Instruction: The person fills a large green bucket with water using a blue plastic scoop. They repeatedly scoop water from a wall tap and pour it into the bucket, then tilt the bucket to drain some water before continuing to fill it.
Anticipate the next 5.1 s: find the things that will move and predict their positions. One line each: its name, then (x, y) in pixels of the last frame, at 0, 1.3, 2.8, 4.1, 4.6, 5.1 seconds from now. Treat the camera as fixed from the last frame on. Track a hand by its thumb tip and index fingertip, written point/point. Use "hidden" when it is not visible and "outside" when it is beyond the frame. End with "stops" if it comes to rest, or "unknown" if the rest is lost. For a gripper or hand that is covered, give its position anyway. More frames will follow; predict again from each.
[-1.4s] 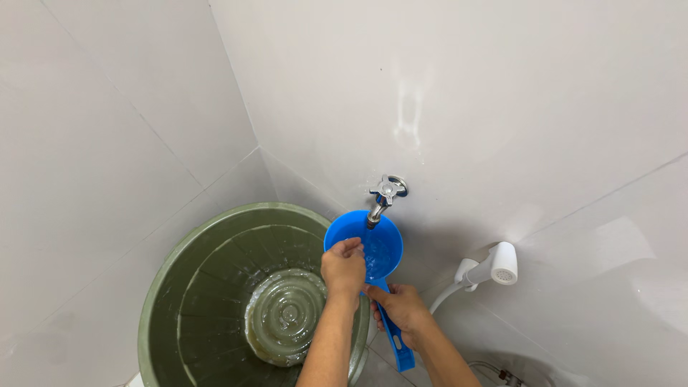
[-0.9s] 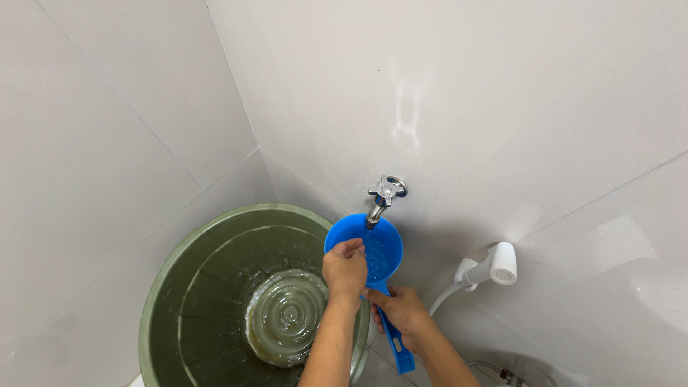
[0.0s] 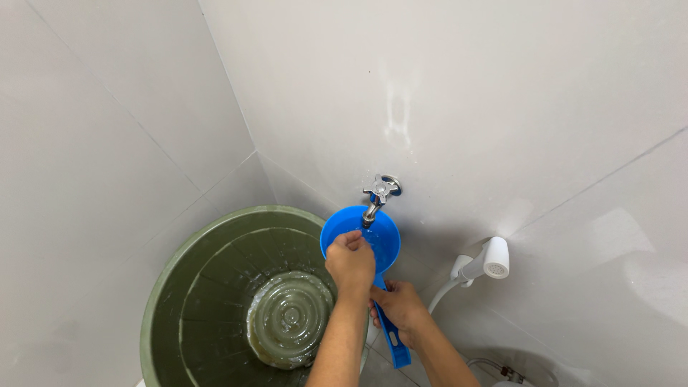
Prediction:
blue plastic scoop: (364, 243) (343, 224) (306, 333) (178, 348) (173, 303) (188, 266)
left hand: (363, 242)/(358, 235) (382, 199)/(381, 181) outside outside/(179, 378) (167, 373)/(164, 339) (178, 331)/(171, 297)
right hand: (367, 289)/(371, 297) (359, 259)/(369, 271) (340, 362)/(351, 347) outside (184, 344)/(198, 337) (194, 306)/(208, 299)

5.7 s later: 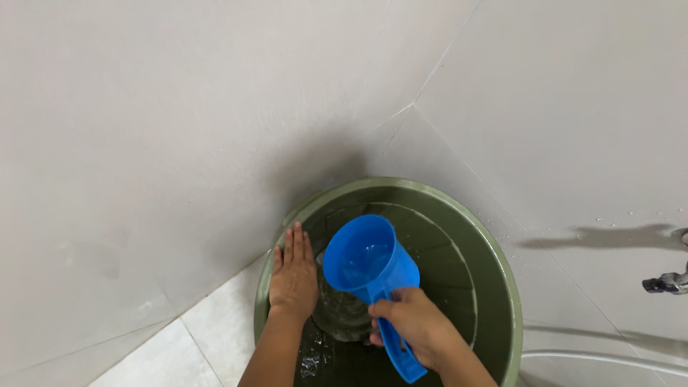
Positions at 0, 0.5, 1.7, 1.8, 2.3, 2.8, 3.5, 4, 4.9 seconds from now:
blue plastic scoop: (370, 261) (388, 213) (483, 252) (486, 269) (489, 285) (500, 305) (475, 299) (492, 306) (455, 376)
left hand: (304, 275)/(302, 234) (320, 242)/(325, 208) (420, 224)/(441, 193) (418, 231)/(441, 197) (451, 247)/(478, 224) (457, 263)/(485, 236) (437, 339)/(436, 329) outside outside
right hand: (372, 307)/(372, 309) (367, 256)/(371, 263) (472, 293)/(466, 300) (503, 306)/(492, 315) (571, 289)/(553, 298) (586, 352)/(570, 355) (525, 377)/(498, 364) (548, 381)/(512, 377) outside

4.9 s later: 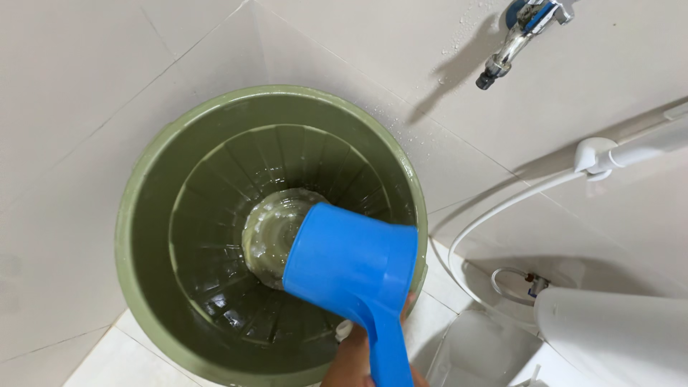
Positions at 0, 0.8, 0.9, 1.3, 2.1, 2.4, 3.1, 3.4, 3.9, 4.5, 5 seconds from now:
blue plastic scoop: (353, 263) (399, 263) (408, 264) (376, 308) (331, 343) (297, 341) (267, 290) (301, 260) (384, 159) (473, 122) (479, 126)
chrome cross-shaped tap handle: (557, 6) (557, 6) (557, 6) (557, 6) (557, 6) (557, 6) (557, 6) (557, 6) (557, 6) outside outside
left hand: (396, 324)/(392, 306) (378, 330)/(375, 307) (367, 326)/(366, 307) (347, 332)/(344, 324) (307, 354)/(293, 349) (293, 354)/(286, 331) (242, 343)/(231, 329) (257, 287)/(259, 290) (328, 147)/(322, 138) outside (607, 14)/(529, 6)
right hand: (407, 336)/(384, 326) (476, 366)/(461, 307) (493, 374)/(476, 316) outside/(458, 358) outside outside outside/(309, 381) (312, 356)/(330, 323) (422, 234)/(419, 239) (523, 182)/(506, 191) (526, 191)/(504, 195)

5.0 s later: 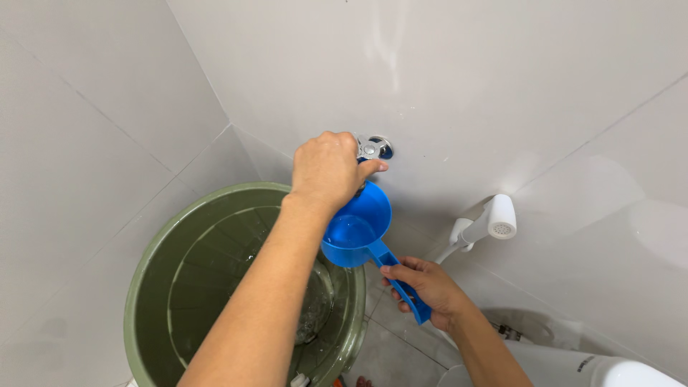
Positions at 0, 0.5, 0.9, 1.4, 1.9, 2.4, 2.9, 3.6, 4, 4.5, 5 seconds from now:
blue plastic scoop: (356, 223) (359, 228) (359, 220) (346, 217) (346, 216) (338, 205) (339, 205) (338, 206) (327, 204) (324, 205) (329, 200)
left hand: (388, 168)/(348, 163) (392, 148)/(364, 160) (340, 185)/(338, 196) (321, 239)/(316, 222) (321, 241)/(314, 221) (326, 237)/(317, 212) (339, 243)/(339, 233) (336, 246)/(343, 237) (333, 250)/(337, 228) (338, 239)/(338, 232) (335, 229)/(291, 208)
right hand: (385, 270)/(383, 270) (385, 277)/(381, 273) (372, 276)/(370, 276) (366, 269)/(367, 274) (355, 255)/(380, 232) (352, 240)/(366, 214) (356, 246)/(359, 227) (363, 216)/(361, 208) (353, 221)/(365, 233) (349, 222)/(361, 234) (352, 214)/(361, 231)

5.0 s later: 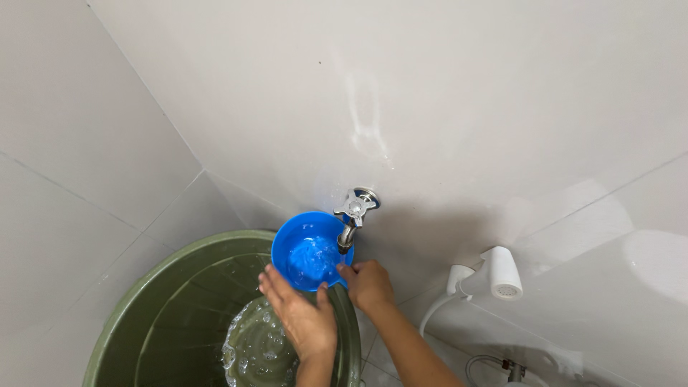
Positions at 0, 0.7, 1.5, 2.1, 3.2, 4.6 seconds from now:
blue plastic scoop: (312, 252) (312, 250) (325, 256) stops
left hand: (321, 285)/(270, 267) (308, 284)/(296, 274) (319, 290)/(306, 279) stops
right hand: (339, 264)/(349, 281) (342, 261)/(351, 280) (354, 268)/(360, 292) (352, 269)/(359, 285) (353, 267)/(358, 285) (355, 266)/(360, 290)

